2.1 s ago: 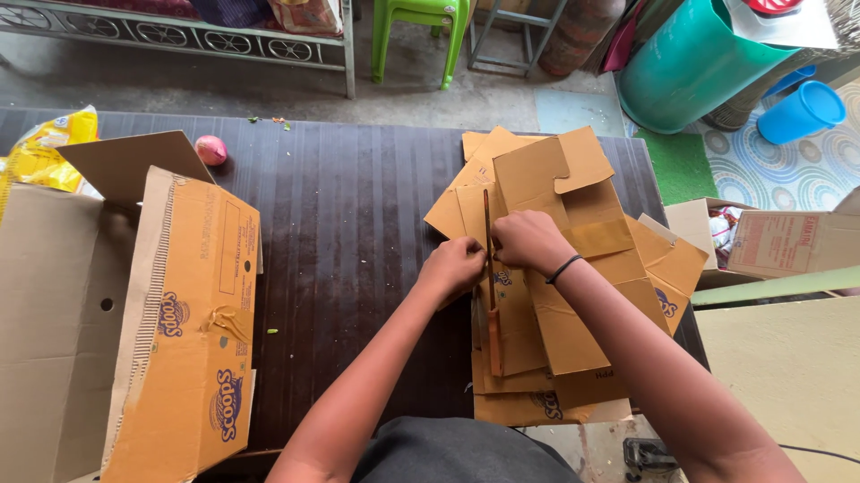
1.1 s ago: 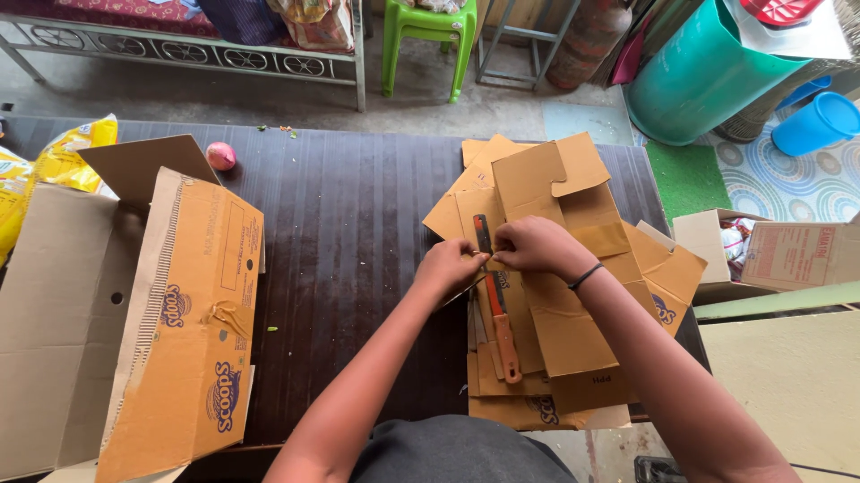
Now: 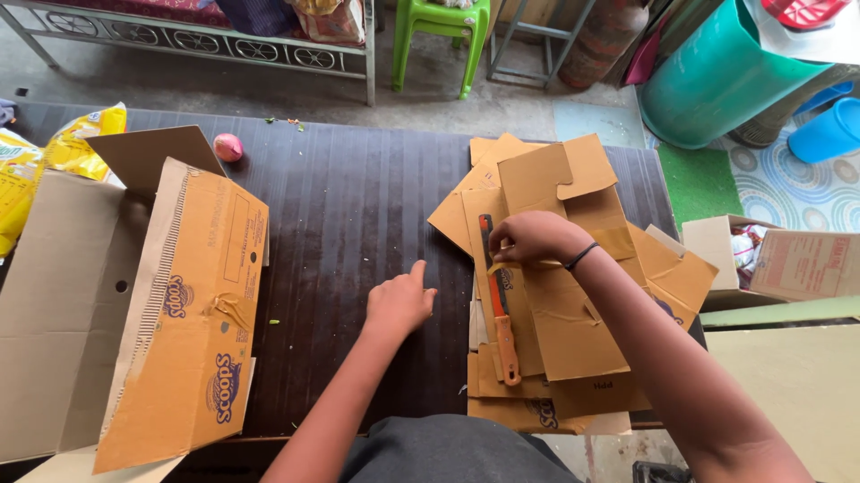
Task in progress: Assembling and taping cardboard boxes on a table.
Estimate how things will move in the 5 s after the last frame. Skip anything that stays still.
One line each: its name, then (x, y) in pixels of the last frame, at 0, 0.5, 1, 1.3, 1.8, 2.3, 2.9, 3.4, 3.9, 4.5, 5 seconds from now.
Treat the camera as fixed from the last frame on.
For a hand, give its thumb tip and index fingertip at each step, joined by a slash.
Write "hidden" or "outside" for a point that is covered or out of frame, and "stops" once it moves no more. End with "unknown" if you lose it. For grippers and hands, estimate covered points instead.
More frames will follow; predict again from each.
brown cardboard box with taped bottom: (578, 241) (578, 241) (572, 252) (578, 250) (602, 251) (674, 218) outside outside (52, 333) stops
knife with orange handle: (499, 301) (499, 301) (499, 301) (499, 301) (499, 301) (499, 301) (499, 301) (499, 301) (499, 301) (489, 298) (380, 249)
left hand: (432, 292)/(418, 269) (511, 261)/(506, 250) (511, 255)/(514, 260) (511, 260)/(499, 262) (515, 252)/(514, 245) (534, 237)/(518, 196) outside outside unknown
right hand: (497, 260)/(497, 254) (499, 254)/(491, 251) (520, 211)/(512, 201) (533, 193)/(529, 198) (635, 219)/(644, 220) (711, 221)/(744, 149) (87, 245)/(37, 233) (59, 247)/(59, 262) (453, 309)/(443, 301) (481, 343)/(501, 308) (406, 286)/(402, 272)

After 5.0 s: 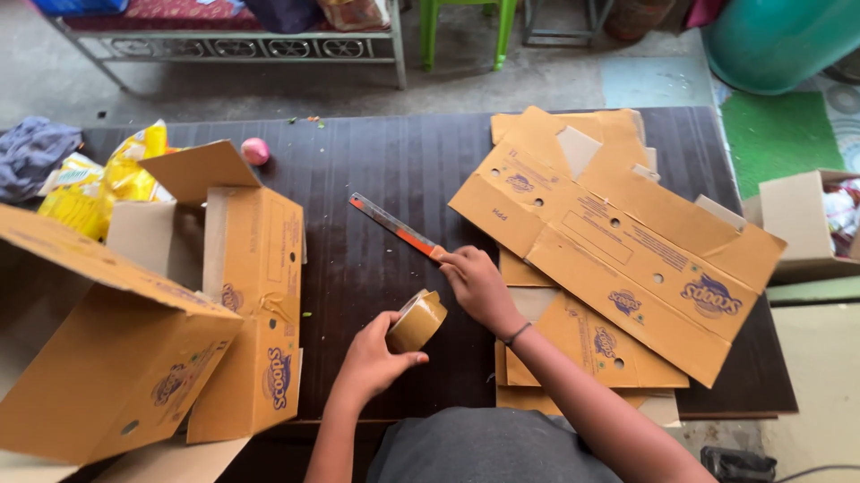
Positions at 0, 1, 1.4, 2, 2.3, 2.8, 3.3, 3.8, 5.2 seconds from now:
roll of brown packing tape: (417, 322) (402, 339) (404, 340) (391, 328) (374, 331) (356, 324) (339, 295) stops
left hand: (425, 357)/(405, 322) (412, 371)/(401, 324) (413, 369)/(401, 327) (409, 345)/(388, 321) (397, 348)/(364, 318) (390, 338)/(347, 311) (412, 307)/(376, 264) (559, 290)/(562, 297) (549, 201)/(506, 178)
right hand: (443, 275)/(438, 261) (428, 313)/(428, 318) (432, 317)/(434, 321) (412, 301)/(415, 295) (385, 308)/(393, 299) (402, 290)/(411, 257) (557, 292)/(562, 281) (582, 285)/(587, 272) (683, 209)/(676, 215)

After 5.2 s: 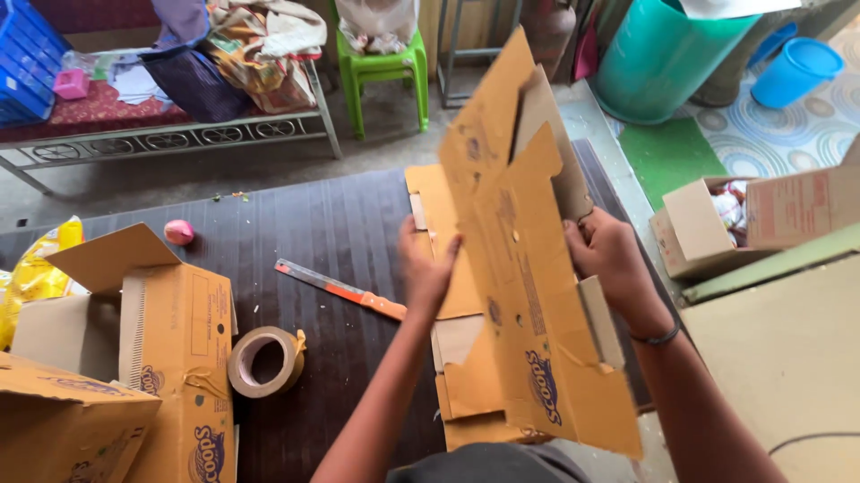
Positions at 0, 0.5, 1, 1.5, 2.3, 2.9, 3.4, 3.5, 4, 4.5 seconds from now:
brown Scoops cardboard carton: (531, 255) (498, 269) (488, 260) (500, 265) (489, 248) (459, 246) (467, 265) (476, 268) (476, 276) (481, 271)
left hand: (459, 236)/(423, 221) (473, 253)/(458, 211) (401, 247)/(377, 183) (435, 236)/(413, 182) (417, 188)/(410, 161) (377, 187)/(369, 166) (437, 188)/(419, 167) (437, 195)/(422, 173) (444, 208)/(427, 160) (446, 209)/(441, 167)
right hand: (559, 225)/(558, 231) (527, 258)/(541, 225) (566, 297)/(550, 227) (500, 278)/(513, 260) (458, 176)/(475, 149) (450, 147)/(455, 134) (457, 175)/(454, 162) (466, 174)/(458, 161) (477, 184)/(483, 149) (615, 401)/(535, 362)

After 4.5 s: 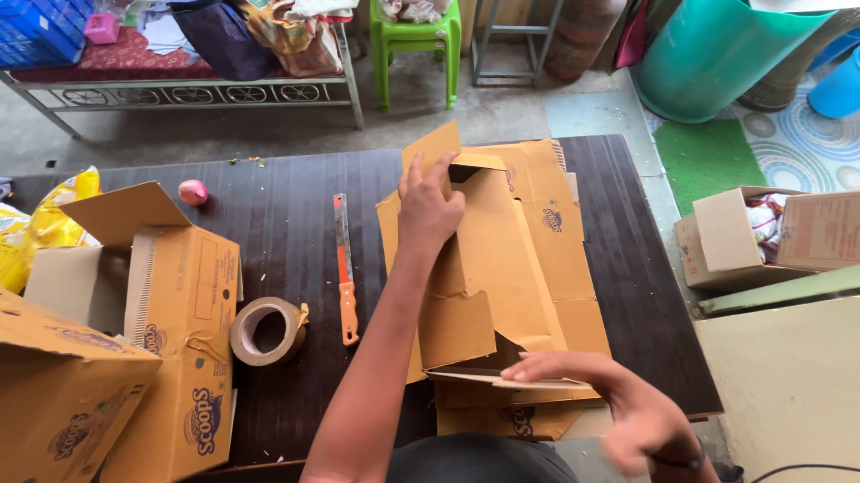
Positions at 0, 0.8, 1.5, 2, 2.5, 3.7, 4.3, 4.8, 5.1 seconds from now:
brown Scoops cardboard carton: (481, 268) (488, 270) (470, 279) (467, 278) (460, 272) (471, 276) stops
roll of brown packing tape: (267, 331) (267, 331) (267, 331) (267, 331) (267, 331) (446, 251) (481, 250) (507, 245) (500, 243)
left hand: (455, 196)/(454, 150) (457, 206)/(457, 161) (458, 241)/(435, 208) (456, 269)/(408, 238) (371, 301)/(358, 273) (436, 231)/(435, 239) (493, 240)/(475, 241) (517, 236)/(489, 242) (508, 249)/(494, 256)
right hand: (603, 431)/(525, 373) (546, 295)/(526, 293) (497, 318)/(529, 267) (479, 303)/(492, 253) (441, 273)/(444, 232) (486, 263)/(475, 235) (512, 258)/(506, 266) (542, 238)/(533, 246) (539, 239)/(532, 245)

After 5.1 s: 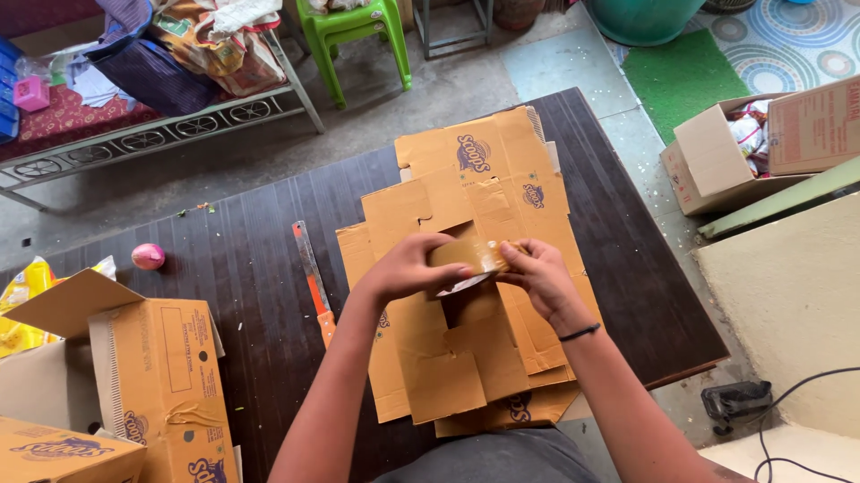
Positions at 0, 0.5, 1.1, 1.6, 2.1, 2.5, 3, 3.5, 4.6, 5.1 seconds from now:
roll of brown packing tape: (461, 264) (466, 266) (461, 264) (443, 282) (447, 284) (440, 275) (415, 277) (360, 304) (381, 322) (392, 325)
left hand: (469, 271)/(459, 276) (463, 272)/(461, 247) (428, 272)/(441, 261) (413, 279)/(423, 276) (422, 277)/(431, 274) (422, 268)/(431, 266) (429, 271)/(423, 270) (388, 294)/(360, 304) (393, 330)/(391, 299) (400, 330)/(387, 303)
right hand: (506, 245)/(501, 250) (514, 247)/(512, 255) (510, 253)/(506, 256) (508, 261)/(508, 263) (493, 281)/(496, 275) (446, 330)/(455, 317) (439, 346)/(434, 319) (444, 342)/(440, 314) (469, 361)/(463, 324) (452, 368)/(445, 332)

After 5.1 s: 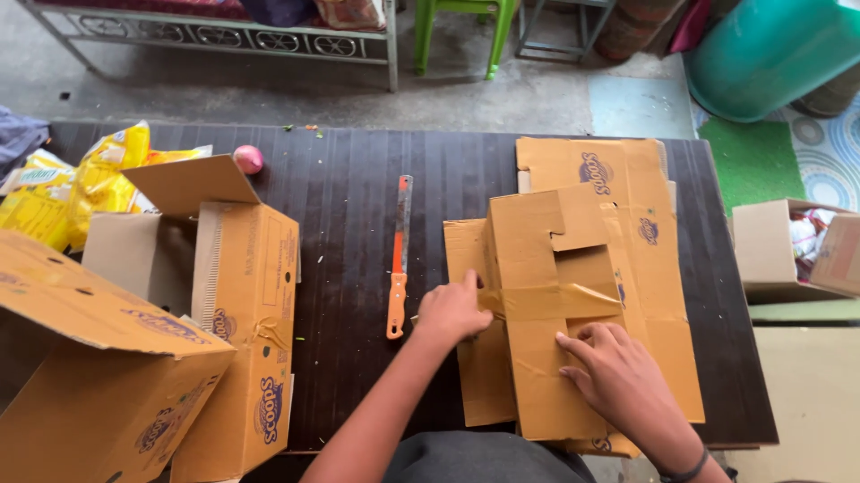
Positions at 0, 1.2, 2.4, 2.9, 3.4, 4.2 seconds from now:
roll of brown packing tape: (477, 306) (466, 317) (466, 318) (447, 302) (420, 301) (405, 329)
knife with orange handle: (399, 258) (483, 280) (484, 306) (463, 313) (434, 336) (434, 336)
left hand: (483, 314)/(471, 282) (478, 302)/(469, 292) (478, 304)/(469, 297) (455, 289)/(449, 282) (423, 278)/(423, 281) (412, 293)/(412, 294)
right hand: (557, 367)/(556, 330) (494, 327)/(495, 277) (487, 371)/(493, 317) (464, 368)/(479, 332) (517, 321)/(525, 291) (497, 347)/(498, 309)

